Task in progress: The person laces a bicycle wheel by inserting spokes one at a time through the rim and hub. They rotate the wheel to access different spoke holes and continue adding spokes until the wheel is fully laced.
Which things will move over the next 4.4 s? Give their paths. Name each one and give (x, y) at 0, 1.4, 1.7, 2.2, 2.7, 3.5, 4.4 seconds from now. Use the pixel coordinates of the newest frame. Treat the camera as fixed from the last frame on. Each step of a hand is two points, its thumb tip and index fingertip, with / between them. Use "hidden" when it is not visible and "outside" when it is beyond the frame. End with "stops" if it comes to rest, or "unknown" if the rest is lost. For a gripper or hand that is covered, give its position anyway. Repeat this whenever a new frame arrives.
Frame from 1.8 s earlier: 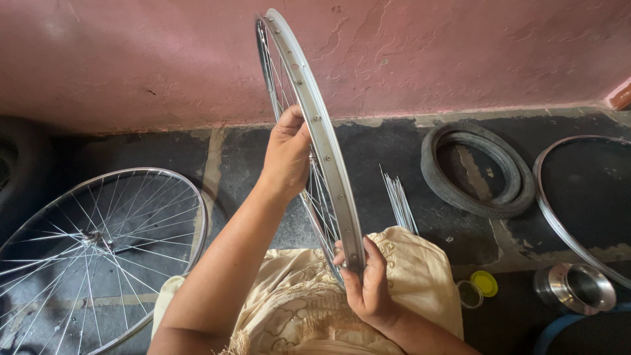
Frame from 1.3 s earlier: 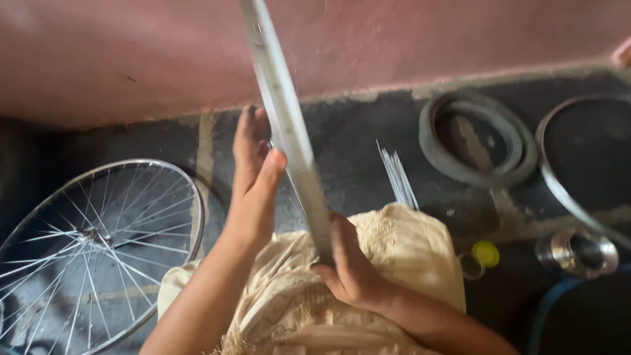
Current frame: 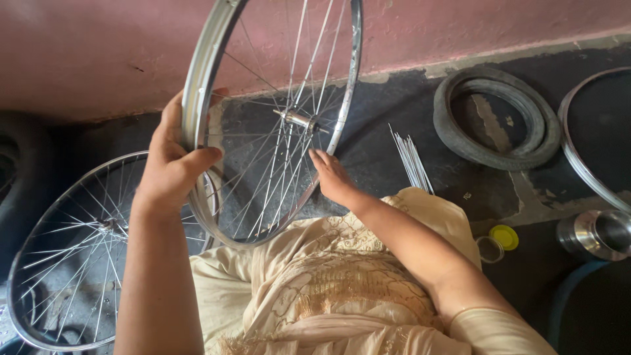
partly laced silver bicycle wheel: (278, 108) (284, 114) (282, 113) (288, 119) (267, 117) (275, 112) (297, 119)
left hand: (217, 157)/(205, 84) (248, 202)/(230, 143) (252, 216)/(235, 159) (273, 208)/(232, 160) (237, 225)/(242, 187) (201, 213)/(202, 171) (291, 194)/(287, 163)
right hand: (322, 175)/(309, 153) (295, 114)/(303, 112) (283, 119)/(277, 116) (284, 139)/(283, 135) (323, 172)/(321, 156) (466, 195)/(472, 185) (383, 207)/(383, 202)

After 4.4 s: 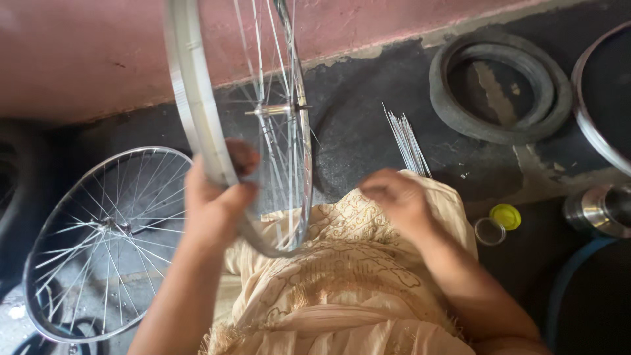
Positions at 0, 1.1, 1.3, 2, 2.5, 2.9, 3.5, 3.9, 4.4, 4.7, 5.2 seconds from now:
partly laced silver bicycle wheel: (251, 106) (287, 114) (281, 115) (278, 115) (273, 116) (274, 115) (266, 115) (269, 120) stops
left hand: (252, 189)/(245, 156) (322, 163)/(333, 165) (321, 165)/(332, 166) (324, 157)/(335, 151) (327, 157)/(338, 151) (324, 157)/(335, 150) (321, 156)/(336, 151) (321, 155)/(336, 154) (325, 157)/(339, 161) (322, 165)/(335, 160) (322, 163)/(332, 158)
right hand: (364, 194)/(363, 189) (338, 270)/(333, 266) (344, 275)/(339, 269) (333, 172)/(328, 164) (328, 166)/(327, 159) (325, 174)/(319, 162) (337, 191)/(319, 173) (341, 195)/(321, 176) (345, 209)/(343, 182) (348, 218)/(362, 190) (348, 220)/(360, 189)

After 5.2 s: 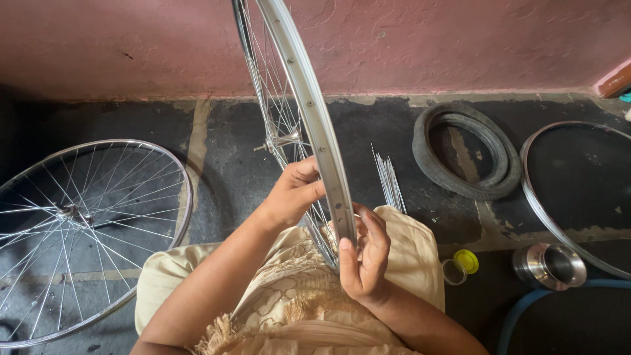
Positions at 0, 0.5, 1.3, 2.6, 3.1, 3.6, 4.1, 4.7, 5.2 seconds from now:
partly laced silver bicycle wheel: (295, 135) (298, 135) (252, 123) (255, 127) (268, 129) (271, 138) (294, 160) (324, 160) (318, 158)
left hand: (332, 184)/(340, 182) (333, 183)/(348, 167) (244, 178)/(226, 130) (186, 190)/(178, 147) (204, 189)/(188, 148) (200, 197)/(188, 144) (240, 197)/(233, 139) (254, 155)/(270, 87) (263, 154)/(271, 89)
right hand: (346, 241)/(366, 212) (347, 240)/(367, 212) (278, 266)/(269, 237) (317, 113)/(344, 83) (329, 120)/(359, 95) (340, 126)/(373, 105) (352, 137)/(380, 113) (386, 147)/(425, 130) (346, 150)/(352, 124)

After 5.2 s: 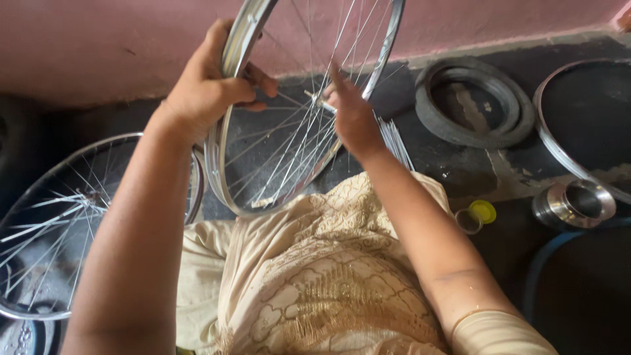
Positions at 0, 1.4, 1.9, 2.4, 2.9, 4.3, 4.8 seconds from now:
partly laced silver bicycle wheel: (306, 94) (295, 81) (287, 91) (281, 86) (282, 81) (311, 96) (326, 95)
left hand: (250, 92)/(250, 26) (256, 187)/(231, 145) (242, 145)/(255, 109) (224, 168)/(224, 132) (233, 146)/(240, 108) (324, 141)/(342, 131) (346, 132)/(356, 135)
right hand: (339, 96)/(337, 60) (300, 96)/(293, 98) (292, 120)/(287, 111) (429, 166)/(428, 156) (444, 174)/(447, 175) (328, 224)/(332, 216) (338, 229)/(341, 221)

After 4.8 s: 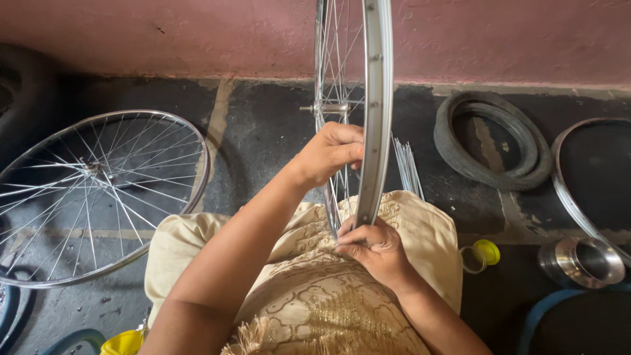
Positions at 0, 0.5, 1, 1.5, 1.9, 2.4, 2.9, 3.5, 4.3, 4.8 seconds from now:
partly laced silver bicycle wheel: (350, 106) (317, 106) (321, 108) (321, 107) (320, 107) (318, 106) (317, 106) (313, 107) (314, 104) (317, 98)
left hand: (366, 151)/(374, 155) (337, 151)/(345, 152) (345, 150)/(354, 143) (346, 149)/(355, 142) (344, 147)/(353, 141) (342, 149)/(350, 144) (343, 148)/(353, 144) (341, 150)/(351, 146) (341, 155)/(351, 147) (350, 148)/(366, 152)
right hand: (338, 252)/(343, 244) (368, 228)/(373, 225) (369, 162)/(368, 150) (359, 155)/(360, 145) (357, 157)/(357, 143) (356, 156)/(357, 145) (359, 156)/(357, 145) (357, 172)/(350, 153) (336, 203)/(358, 170) (339, 203)/(357, 174)

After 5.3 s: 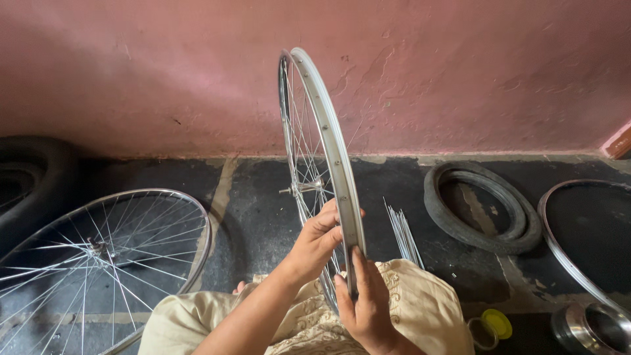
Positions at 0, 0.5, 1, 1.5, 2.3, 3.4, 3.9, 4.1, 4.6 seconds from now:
partly laced silver bicycle wheel: (320, 179) (320, 180) (308, 178) (278, 172) (283, 173) (293, 174) (285, 180) stops
left hand: (350, 231)/(360, 222) (346, 232)/(352, 228) (315, 228)/(326, 208) (228, 247)/(235, 199) (232, 257)/(241, 214) (268, 289)/(257, 252) (275, 220)/(284, 194) (272, 261)/(282, 226) (274, 264)/(282, 224)
right hand: (338, 280)/(355, 248) (334, 280)/(354, 248) (304, 298)/(328, 250) (343, 211)/(354, 191) (301, 190)/(285, 173) (301, 185)/(295, 186) (293, 200)/(286, 197) (329, 224)/(327, 211) (449, 286)/(465, 273)

